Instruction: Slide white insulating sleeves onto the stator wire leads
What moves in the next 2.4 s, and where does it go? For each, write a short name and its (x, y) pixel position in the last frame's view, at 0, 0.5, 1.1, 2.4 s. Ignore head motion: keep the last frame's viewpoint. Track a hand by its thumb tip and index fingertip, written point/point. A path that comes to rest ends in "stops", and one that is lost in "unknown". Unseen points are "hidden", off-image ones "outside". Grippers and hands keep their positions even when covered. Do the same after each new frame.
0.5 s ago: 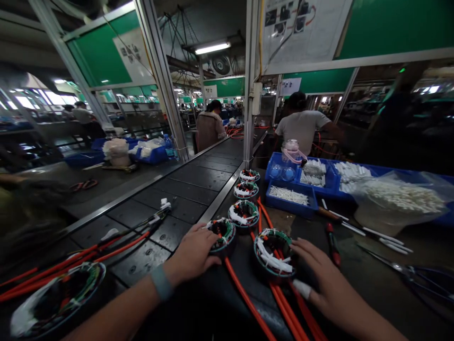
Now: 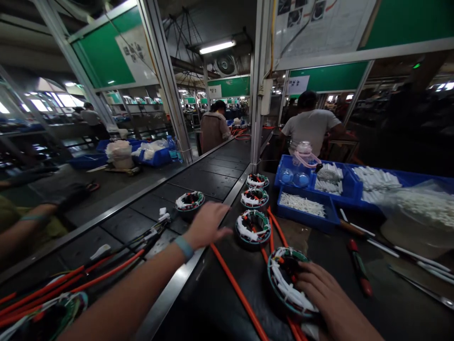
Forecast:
wired stator with orange cable: (292, 281) (256, 255) (196, 194) (196, 194)
wired stator with orange cable: (253, 228) (215, 233) (162, 210) (162, 214)
left hand: (230, 233)/(232, 211) (215, 262)/(211, 240) (196, 218)/(196, 203) (168, 223)/(165, 198)
right hand: (306, 316)/(292, 291) (263, 281)/(263, 266) (217, 190)/(213, 178) (223, 209)/(229, 188)

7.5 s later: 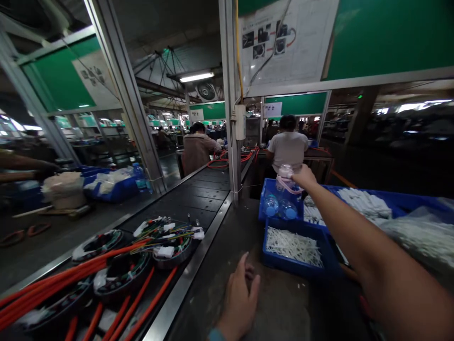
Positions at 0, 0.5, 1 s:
clear bottle with pink strap: (287, 182) (287, 179) (292, 163)
left hand: (255, 276)/(248, 255) (259, 290)/(255, 262) (254, 286)/(253, 261)

